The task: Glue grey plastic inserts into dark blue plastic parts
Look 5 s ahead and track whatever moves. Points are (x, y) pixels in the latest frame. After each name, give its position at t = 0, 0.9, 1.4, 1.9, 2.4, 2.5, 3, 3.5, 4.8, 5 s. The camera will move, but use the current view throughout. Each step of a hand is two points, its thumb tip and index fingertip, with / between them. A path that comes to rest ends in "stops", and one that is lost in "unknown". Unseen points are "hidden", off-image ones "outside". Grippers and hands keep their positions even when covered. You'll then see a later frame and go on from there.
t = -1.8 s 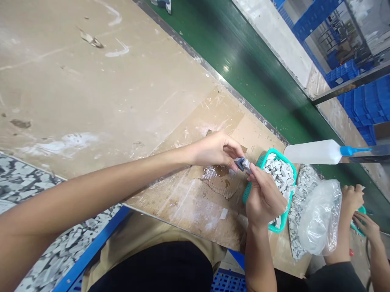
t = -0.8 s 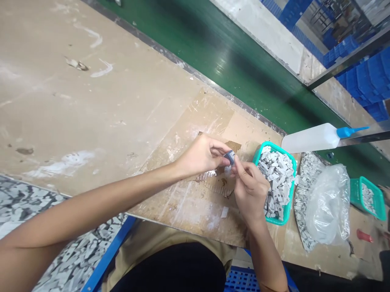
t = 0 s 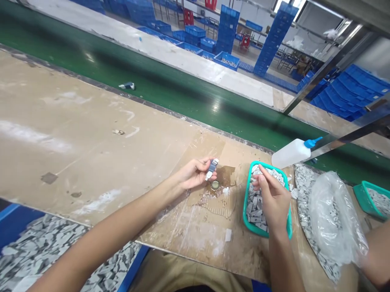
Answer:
dark blue plastic part: (212, 169) (208, 115) (196, 111) stops
small grey plastic insert: hidden hidden (259, 181) (232, 179) (224, 178) (225, 179) (216, 182) stops
left hand: (211, 169)/(214, 160) (215, 116)/(211, 113) (223, 137)/(224, 133) (234, 183)/(234, 177) (225, 183)/(229, 176) (225, 179)/(229, 172) (205, 153)/(208, 153) (207, 158)/(210, 159) (205, 153)/(209, 154) (213, 142)/(217, 141)
right hand: (261, 177)/(259, 166) (257, 184)/(256, 181) (261, 178)/(257, 181) (235, 181)/(235, 173) (223, 184)/(226, 178) (224, 183)/(227, 174) (219, 187)/(216, 182) (218, 188)/(216, 181) (218, 189)/(213, 182) (220, 189)/(212, 181)

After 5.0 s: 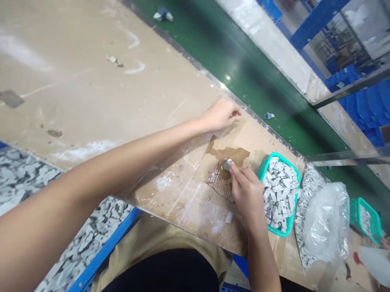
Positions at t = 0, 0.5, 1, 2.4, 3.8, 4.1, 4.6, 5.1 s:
dark blue plastic part: (269, 116) (268, 110) (240, 103) (257, 171) (248, 119) (243, 83) (183, 36) (183, 36)
small grey plastic insert: (229, 163) (229, 162) (229, 164) (248, 166) hidden hidden hidden hidden
left hand: (237, 118)/(240, 118) (267, 115)/(265, 111) (230, 103)/(232, 98) (247, 179)/(244, 165) (245, 124)/(242, 113) (240, 86)/(237, 80) (275, 148)/(273, 144) (273, 179)/(272, 170)
right hand: (235, 173)/(227, 162) (233, 175)/(228, 161) (235, 175)/(228, 163) (256, 182)/(253, 169) (275, 182)/(273, 174) (267, 186)/(264, 178) (274, 176)/(267, 178) (275, 180)/(271, 173)

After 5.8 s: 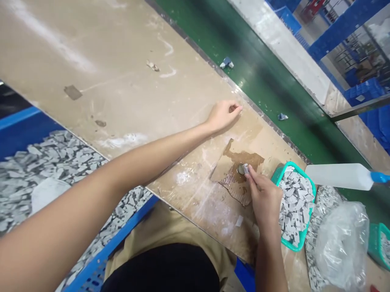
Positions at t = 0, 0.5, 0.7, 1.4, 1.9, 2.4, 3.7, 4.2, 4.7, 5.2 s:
dark blue plastic part: (283, 117) (283, 117) (283, 117) (283, 117) (261, 84) (243, 132) (246, 167) (241, 166) (227, 154) (225, 137)
small grey plastic insert: (246, 169) (243, 169) (242, 169) (246, 167) (248, 167) (255, 169) (261, 169) hidden hidden hidden
left hand: (243, 108)/(241, 115) (241, 110)/(242, 114) (241, 111)/(241, 114) (264, 102)/(259, 95) (268, 90)/(267, 82) (255, 138)/(256, 135) (255, 176)/(259, 170) (262, 174)/(267, 165) (245, 159)/(253, 153) (249, 147)/(259, 143)
right hand: (249, 175)/(246, 168) (245, 176)/(242, 169) (245, 176)/(242, 169) (250, 178)/(244, 166) (252, 177)/(243, 164) (259, 178)/(252, 168) (269, 185)/(263, 170) (272, 181)/(274, 167) (325, 192)/(331, 179) (285, 192)/(282, 185)

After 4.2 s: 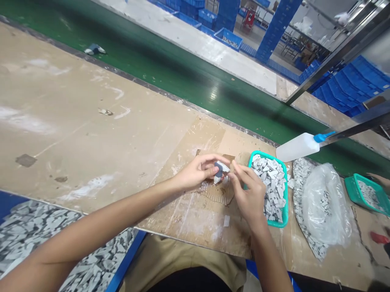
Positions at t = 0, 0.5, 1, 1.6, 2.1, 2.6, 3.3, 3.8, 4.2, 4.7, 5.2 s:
dark blue plastic part: (219, 170) (206, 164) (202, 149) (198, 100) (190, 97) stops
small grey plastic insert: hidden hidden hidden hidden (260, 183) (236, 176) (225, 169) stops
left hand: (222, 171)/(227, 162) (208, 163)/(213, 156) (211, 152)/(219, 145) (212, 101)/(208, 101) (235, 140)/(235, 135) (238, 178)/(236, 172) (197, 144)/(198, 148) (201, 145)/(200, 148) (203, 146)/(202, 149) (201, 136)/(199, 139) (202, 137)/(200, 139)
right hand: (233, 174)/(230, 162) (278, 166)/(282, 154) (257, 179)/(254, 173) (252, 199)/(251, 187) (261, 184)/(263, 184) (239, 178)/(240, 176) (227, 172)/(227, 167) (228, 173)/(224, 169) stops

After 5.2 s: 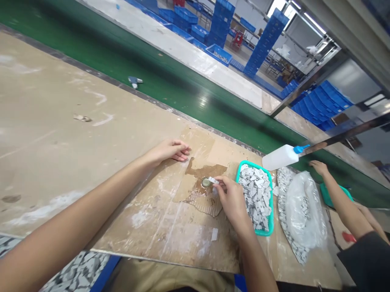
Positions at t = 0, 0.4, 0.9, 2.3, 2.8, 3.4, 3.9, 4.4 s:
left hand: (192, 148)/(190, 150) (190, 147)/(191, 150) (191, 149)/(189, 150) (188, 150)/(186, 154) (179, 143)/(187, 148) (175, 134)/(182, 138) (175, 126)/(180, 126) (172, 127)/(178, 126)
right hand: (216, 184)/(212, 181) (218, 184)/(212, 180) (216, 184)/(212, 179) (212, 191)/(214, 184) unknown

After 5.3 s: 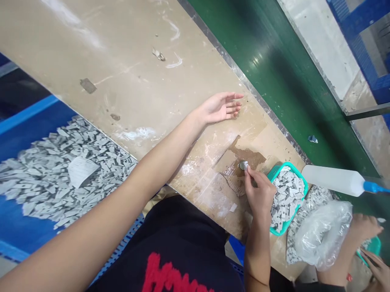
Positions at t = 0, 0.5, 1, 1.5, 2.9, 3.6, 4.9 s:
dark blue plastic part: (313, 140) (313, 140) (313, 140) (313, 140) (250, 115) (243, 162) (240, 166)
small grey plastic insert: (246, 165) (245, 165) (245, 165) (246, 165) (250, 167) (267, 172) (257, 167)
left hand: (236, 95)/(242, 97) (236, 95)/(242, 97) (235, 95)/(242, 97) (235, 96)/(241, 98) (265, 122)/(270, 112) (254, 176)/(259, 169) (254, 174)/(258, 170)
right hand: (248, 173)/(245, 170) (248, 172)/(244, 170) (247, 172)/(242, 169) (249, 173)/(244, 169) (252, 175)/(245, 170) (272, 182)/(271, 174) (261, 179)/(260, 169)

